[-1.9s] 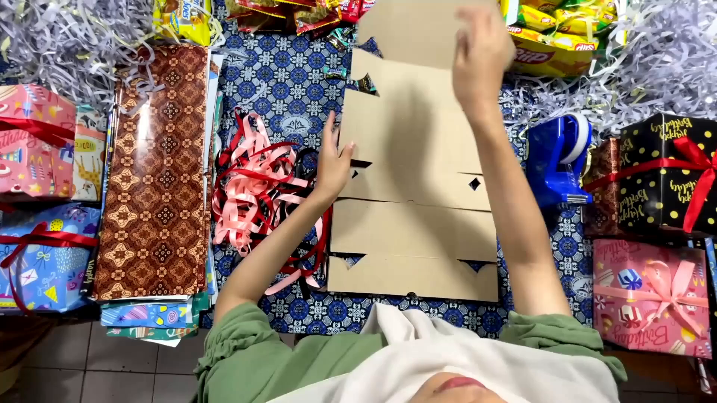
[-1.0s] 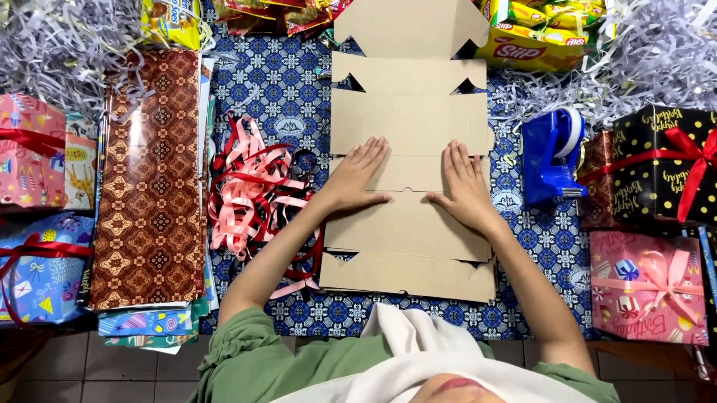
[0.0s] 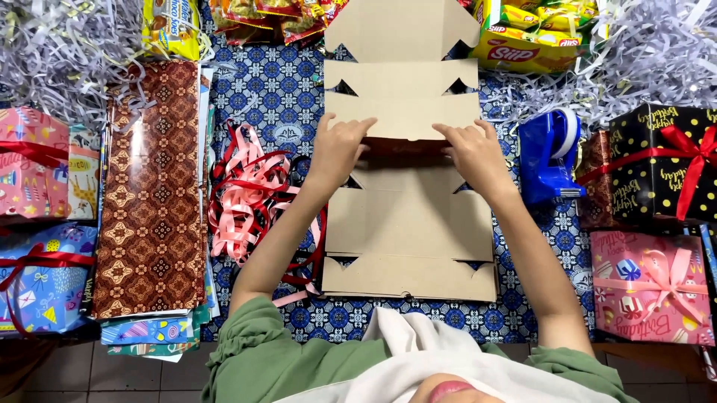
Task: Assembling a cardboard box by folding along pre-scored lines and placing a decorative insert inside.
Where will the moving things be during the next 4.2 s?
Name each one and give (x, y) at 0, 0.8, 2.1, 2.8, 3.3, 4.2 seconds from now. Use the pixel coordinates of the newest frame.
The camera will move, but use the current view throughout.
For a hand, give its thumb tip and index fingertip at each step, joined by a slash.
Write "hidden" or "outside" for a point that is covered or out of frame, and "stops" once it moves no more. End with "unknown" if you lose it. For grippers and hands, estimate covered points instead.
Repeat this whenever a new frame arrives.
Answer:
left hand: (362, 148)/(373, 122) (415, 134)/(418, 105) (381, 145)/(385, 119) (467, 167)/(461, 133) (383, 145)/(369, 113) (380, 146)/(377, 116)
right hand: (446, 148)/(438, 127) (426, 129)/(426, 111) (417, 143)/(414, 121) (451, 141)/(461, 113) (446, 140)/(461, 113) (399, 142)/(384, 129)

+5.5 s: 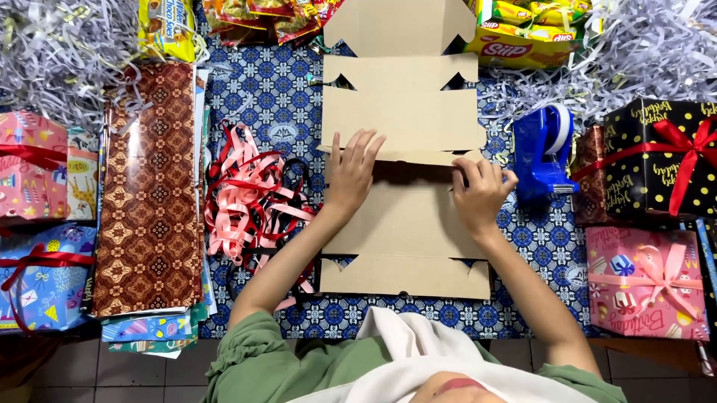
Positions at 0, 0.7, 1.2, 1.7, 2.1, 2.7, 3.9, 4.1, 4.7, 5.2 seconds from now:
left hand: (366, 167)/(382, 137) (415, 205)/(417, 169) (413, 205)/(420, 173) (413, 205)/(420, 171) (413, 205)/(418, 171) (409, 213)/(411, 174) (334, 188)/(319, 160) (344, 180)/(336, 156) (368, 179)/(373, 170) (368, 191)/(373, 175)
right hand: (455, 171)/(455, 164) (414, 210)/(429, 170) (433, 196)/(421, 182) (423, 178)/(425, 154) (424, 198)/(419, 184) (421, 213)/(405, 204) (425, 200)/(434, 174) (425, 199)/(433, 173) (426, 197)/(433, 170) (422, 202)/(415, 181)

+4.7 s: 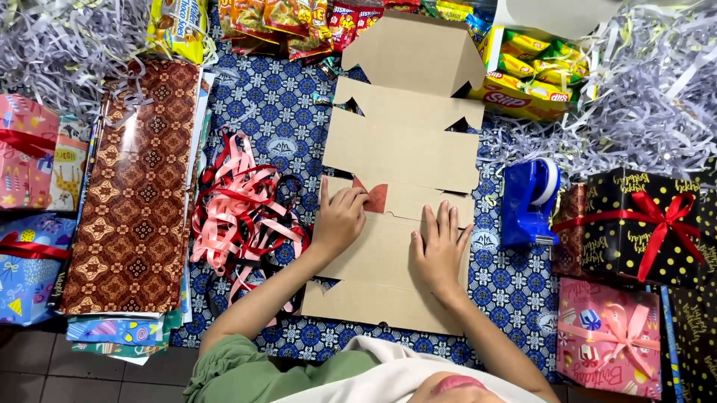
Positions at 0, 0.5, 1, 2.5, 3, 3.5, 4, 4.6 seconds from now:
left hand: (360, 207)/(367, 199) (359, 219)/(366, 204) (361, 222)/(365, 204) (360, 231)/(359, 203) (359, 228)/(360, 202) (354, 187)/(356, 169) (404, 167)/(414, 156) (404, 185)/(413, 160)
right hand: (414, 232)/(425, 207) (409, 236)/(405, 215) (378, 228)/(370, 211) (358, 189)/(352, 174) (380, 204)/(374, 186) (378, 209)/(392, 179) (349, 223)/(349, 216) (448, 188)/(494, 174)

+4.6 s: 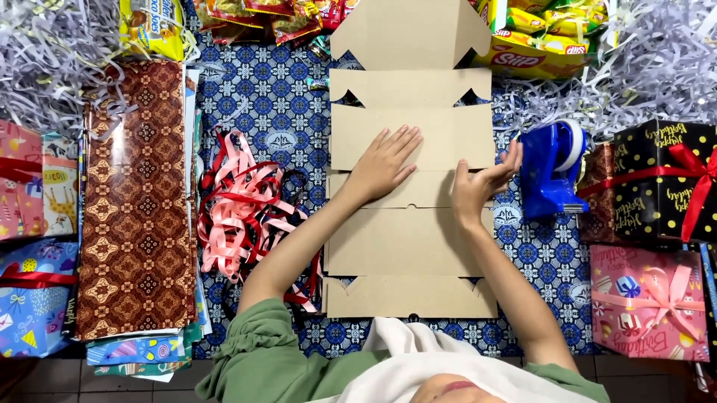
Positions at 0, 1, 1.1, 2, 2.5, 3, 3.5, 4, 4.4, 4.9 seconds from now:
left hand: (416, 167)/(422, 139) (420, 175)/(433, 143) (418, 177)/(430, 148) (418, 177)/(428, 149) (416, 166)/(427, 152) (416, 165)/(413, 128) (419, 168)/(424, 140) stops
right hand: (463, 164)/(513, 142) (431, 167)/(426, 157) (442, 169)/(434, 168) (439, 153)/(435, 143) (441, 164)/(429, 168) (434, 128)/(423, 118) (436, 191)/(417, 174) (455, 177)/(439, 163) (450, 133)/(439, 109) (381, 183)/(365, 172)

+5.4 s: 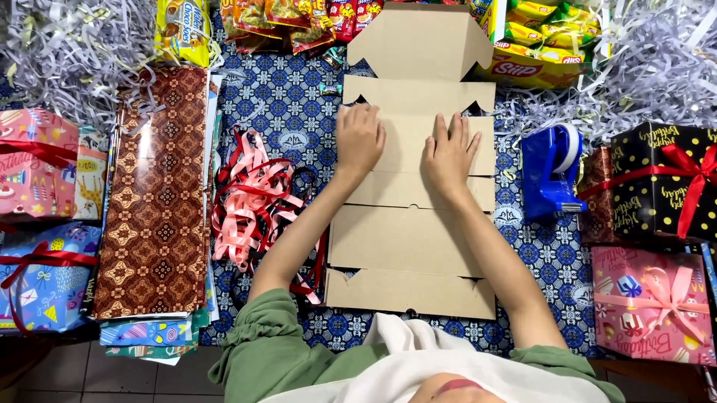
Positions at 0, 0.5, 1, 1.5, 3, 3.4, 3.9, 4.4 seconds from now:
left hand: (382, 125)/(378, 111) (389, 124)/(375, 111) (399, 193)/(390, 157) (388, 192)/(384, 167) stops
right hand: (429, 139)/(439, 117) (428, 138)/(438, 118) (411, 148)/(404, 133) (390, 171)/(378, 158) (381, 139)/(376, 132) (383, 169)/(378, 161) (383, 118)/(389, 115) (376, 173)/(373, 156)

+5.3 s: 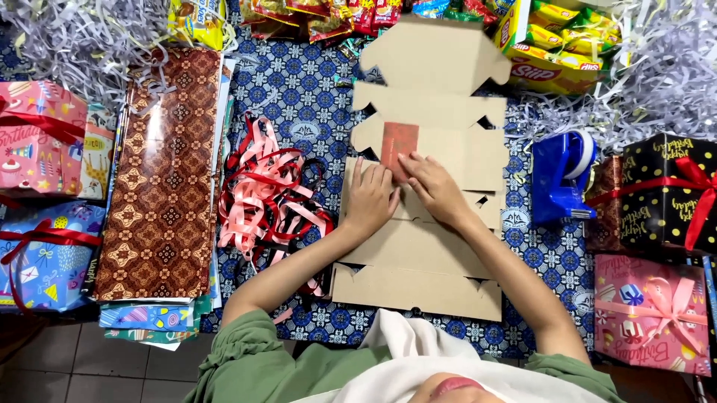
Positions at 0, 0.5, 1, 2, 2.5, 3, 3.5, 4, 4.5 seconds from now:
left hand: (398, 190)/(388, 173) (418, 186)/(403, 187) (388, 159)/(368, 151) (445, 163)/(442, 139) (443, 162)/(447, 131) (441, 162)/(445, 133) (440, 163)/(435, 119) (393, 127)/(377, 98) (410, 138)/(398, 128)
right hand: (407, 181)/(398, 160) (492, 138)/(501, 114) (441, 150)/(457, 118) (442, 124)/(454, 106) (442, 163)/(457, 142) (441, 136)/(455, 117) (442, 156)/(440, 150) (451, 149)/(466, 130) (451, 150)/(465, 130)

